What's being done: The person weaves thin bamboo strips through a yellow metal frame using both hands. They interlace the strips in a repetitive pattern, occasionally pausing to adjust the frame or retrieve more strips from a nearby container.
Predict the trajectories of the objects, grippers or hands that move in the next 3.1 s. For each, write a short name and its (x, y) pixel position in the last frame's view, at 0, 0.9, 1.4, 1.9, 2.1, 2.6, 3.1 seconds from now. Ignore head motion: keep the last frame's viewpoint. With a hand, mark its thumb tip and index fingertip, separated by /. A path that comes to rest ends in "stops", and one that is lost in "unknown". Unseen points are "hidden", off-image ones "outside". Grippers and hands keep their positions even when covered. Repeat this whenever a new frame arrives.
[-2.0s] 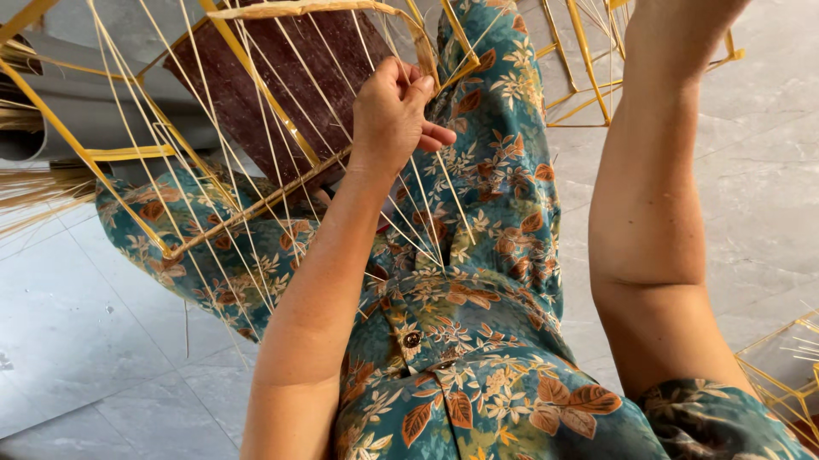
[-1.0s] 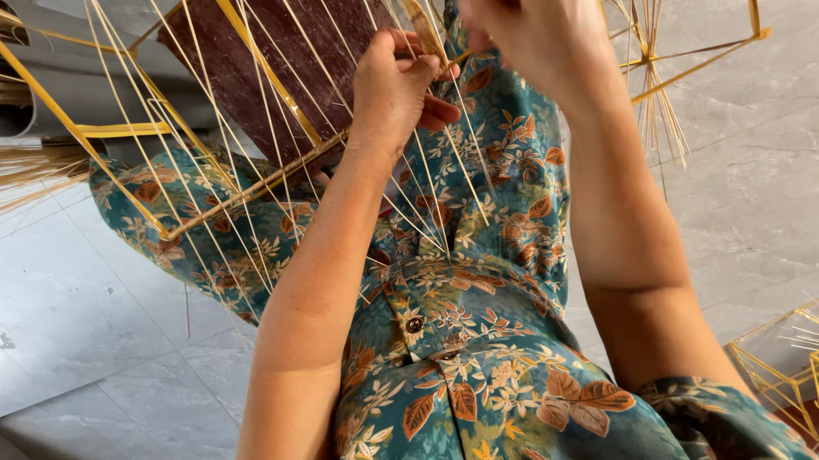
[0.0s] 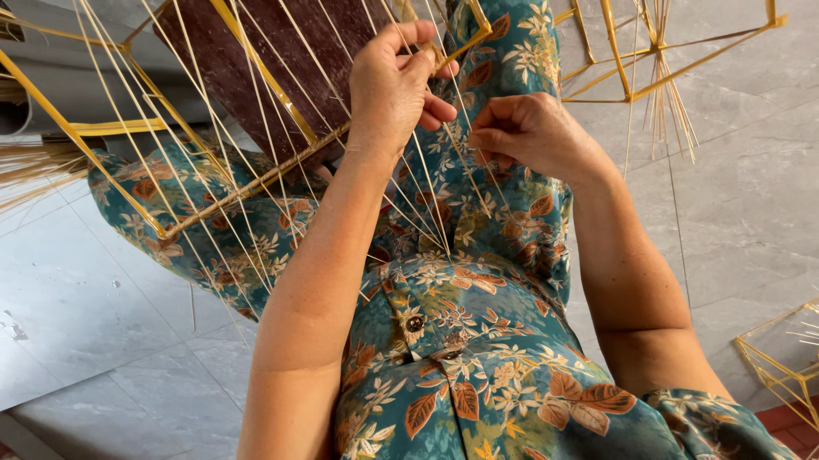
yellow box-shaped frame: (253, 64) (246, 52) stops
tan binding strip: (443, 66) (463, 118) (524, 35) outside (465, 61) (514, 103) (536, 41)
left hand: (428, 48)/(430, 26) (434, 31)/(445, 42) (454, 48)/(439, 50) (451, 42)/(453, 43) (448, 44)/(455, 61) (416, 34)/(432, 22) (449, 53)/outside
right hand: (472, 131)/(474, 141) (472, 64)/(469, 73) outside/(483, 24) (490, 62)/(478, 50) (479, 72)/(472, 45) (499, 48)/(501, 65) outside/(477, 5)

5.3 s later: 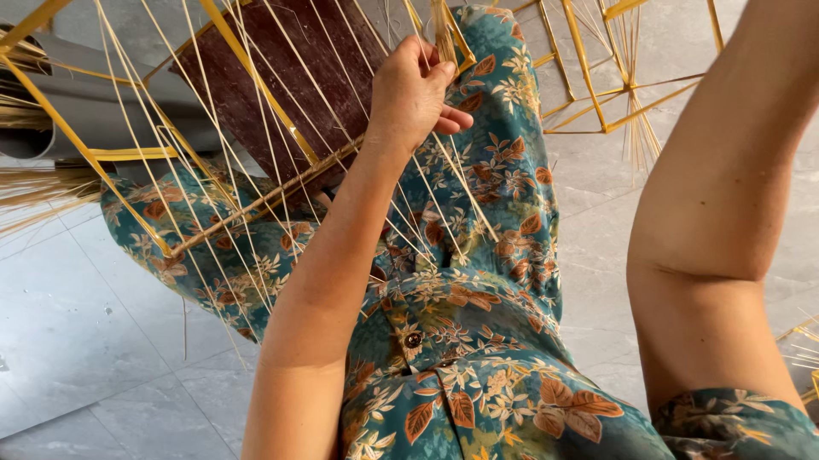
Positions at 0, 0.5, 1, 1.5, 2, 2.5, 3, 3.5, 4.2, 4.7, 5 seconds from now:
yellow box-shaped frame: (253, 79) (255, 81) (255, 82) (264, 94) (269, 104) (266, 97) (258, 88) stops
tan binding strip: (443, 28) (438, 33) (439, 34) (445, 51) (446, 68) (443, 61) hidden hidden (507, 49) (492, 98) (485, 122)
left hand: (448, 59)/(445, 65) (449, 58)/(446, 65) (443, 66)/(440, 53) (447, 65)/(437, 50) (445, 61)/(445, 54) (437, 66)/(435, 46) (436, 66)/(444, 59) (442, 62)/(448, 62) (465, 74)/(459, 58) (464, 65)/(463, 76) (453, 56)/(461, 68)

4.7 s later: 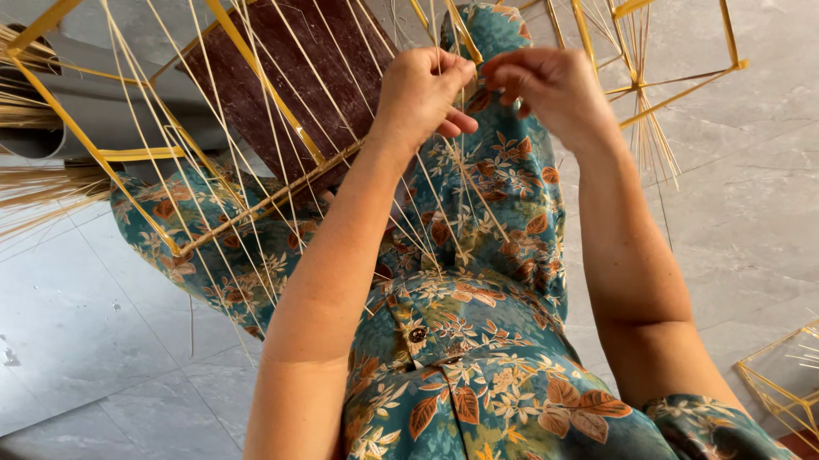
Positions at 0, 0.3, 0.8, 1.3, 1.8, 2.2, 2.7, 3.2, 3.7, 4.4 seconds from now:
yellow box-shaped frame: (261, 82) (261, 79) (263, 79) (263, 79) (257, 79) (260, 79) (256, 78) (230, 37) outside (219, 4)
bunch of thin bamboo strips: (297, 121) (297, 120) (298, 120) (298, 117) (291, 117) (293, 117) (287, 103) (257, 53) outside (262, 1)
tan binding strip: (497, 94) (490, 118) (565, 67) (445, 16) (461, 41) (548, 35) (540, 54) hidden hidden hidden
left hand: (469, 60)/(468, 72) (458, 52)/(466, 63) (460, 66)/(452, 26) (463, 48)/(446, 45) (460, 44)/(444, 37) (432, 17)/(416, 6) (487, 33)/(480, 35) (456, 40)/(445, 38) (447, 44)/(438, 36) (452, 38)/(442, 35)
right hand: (499, 66)/(493, 71) (491, 80)/(488, 87) (524, 26)/(513, 48) outside/(471, 18) (466, 20)/(447, 19) (522, 33)/(529, 28) (562, 57)/(575, 59) (457, 106)/(451, 86) (426, 81)/(443, 76) (437, 60)/(459, 67)

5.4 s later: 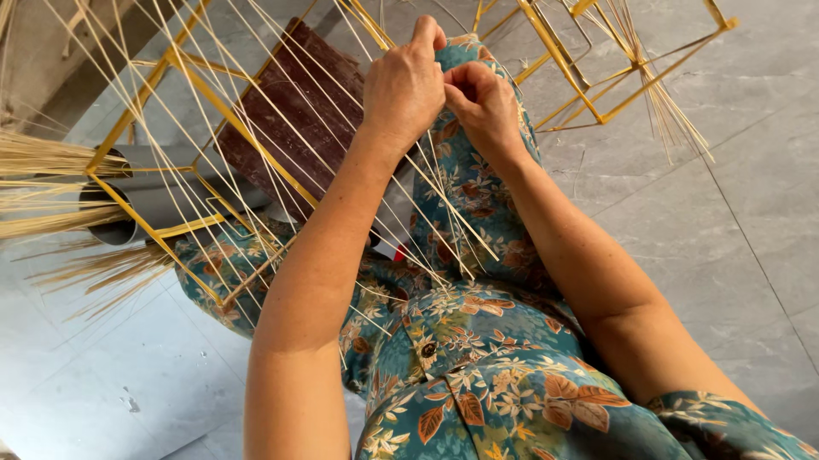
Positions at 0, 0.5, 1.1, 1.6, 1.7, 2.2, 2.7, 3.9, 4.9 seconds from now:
yellow box-shaped frame: (237, 128) (240, 127) (241, 130) (241, 129) (237, 131) (294, 151) (307, 137) (298, 127) (301, 109)
bunch of thin bamboo strips: (269, 134) (270, 134) (269, 136) (271, 137) (269, 139) (317, 176) (325, 166) (326, 151) (316, 130)
tan binding strip: (445, 77) (449, 87) (461, 55) (449, 33) (437, 27) (390, 85) (388, 150) (399, 85) (385, 82)
left hand: (433, 59)/(434, 40) (431, 66)/(433, 44) (425, 87)/(440, 48) (435, 95)/(436, 25) (436, 96)/(431, 32) (206, 268)/(172, 267) (230, 263)/(233, 243) (235, 256)/(220, 240) (268, 282)/(251, 270)
right hand: (444, 85)/(446, 85) (455, 83)/(458, 80) (465, 47)/(478, 45) (472, 10)/(465, 14) (487, 21)/(466, 33) (437, 80)/(432, 86) (480, 81)/(472, 85) (498, 63)/(494, 71) (524, 35)/(509, 35)

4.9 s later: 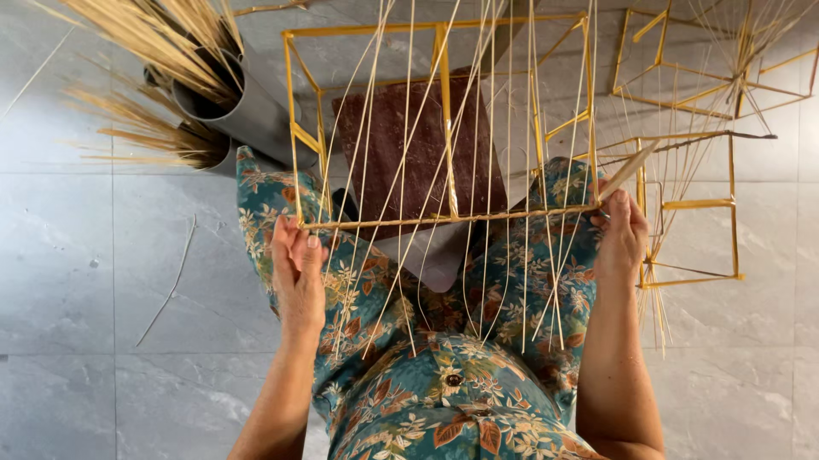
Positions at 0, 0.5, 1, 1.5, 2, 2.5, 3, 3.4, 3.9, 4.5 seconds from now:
yellow box-shaped frame: (444, 125) (448, 107) (434, 115) (425, 127) (433, 125) (428, 122) (425, 120) (424, 116) (424, 125) (404, 167)
bunch of thin bamboo strips: (442, 147) (440, 144) (429, 146) (429, 149) (443, 147) (442, 142) (468, 106) (487, 89) (473, 81) (474, 137)
tan binding strip: (627, 170) (631, 191) (559, 260) (534, 280) (552, 282) (552, 282) (552, 282) (552, 282) (503, 305) (422, 343)
left hand: (310, 238)/(283, 215) (292, 200)/(284, 185) (284, 98)/(245, 73) (355, 80)/(331, 32) (352, 70)/(343, 60) (367, 72)/(350, 76) (470, 79)/(444, 77) (517, 86)/(477, 62) (484, 71)/(490, 53) (480, 139)/(486, 127)
right hand: (623, 193)/(606, 184) (593, 206)/(578, 199) (497, 262)/(488, 257) (513, 278)/(508, 272) (581, 187)/(581, 173) (530, 167)/(571, 120) (514, 94)/(540, 71) (479, 102)/(484, 77) (471, 147)/(475, 121) (522, 218)/(526, 191)

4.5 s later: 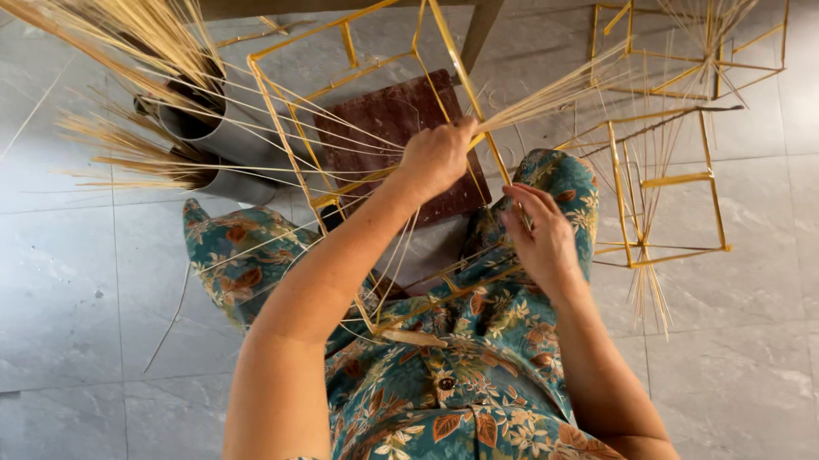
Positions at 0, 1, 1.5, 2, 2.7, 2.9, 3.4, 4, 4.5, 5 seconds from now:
yellow box-shaped frame: (390, 172) (416, 189) (408, 186) (396, 169) (390, 173) (387, 168) (382, 173) stops
bunch of thin bamboo strips: (454, 138) (449, 179) (446, 175) (445, 148) (454, 148) (453, 138) (459, 142) (463, 142) stops
tan binding strip: (412, 337) hidden hidden hidden (398, 337) (394, 327) (404, 344) stops
short tan binding strip: hidden outside outside (438, 67) (551, 226) (534, 215) (509, 208) (494, 201) (500, 156) (524, 154)
left hand: (461, 140)/(466, 128) (490, 179)/(493, 173) (483, 181)/(484, 173) (462, 149)/(471, 140) (480, 143)/(473, 148) (474, 131)/(461, 132) (481, 135)/(466, 134) (485, 137)/(479, 126) (489, 139)/(477, 121) (486, 138)/(481, 115)
right hand: (505, 211)/(506, 185) outside outside unknown

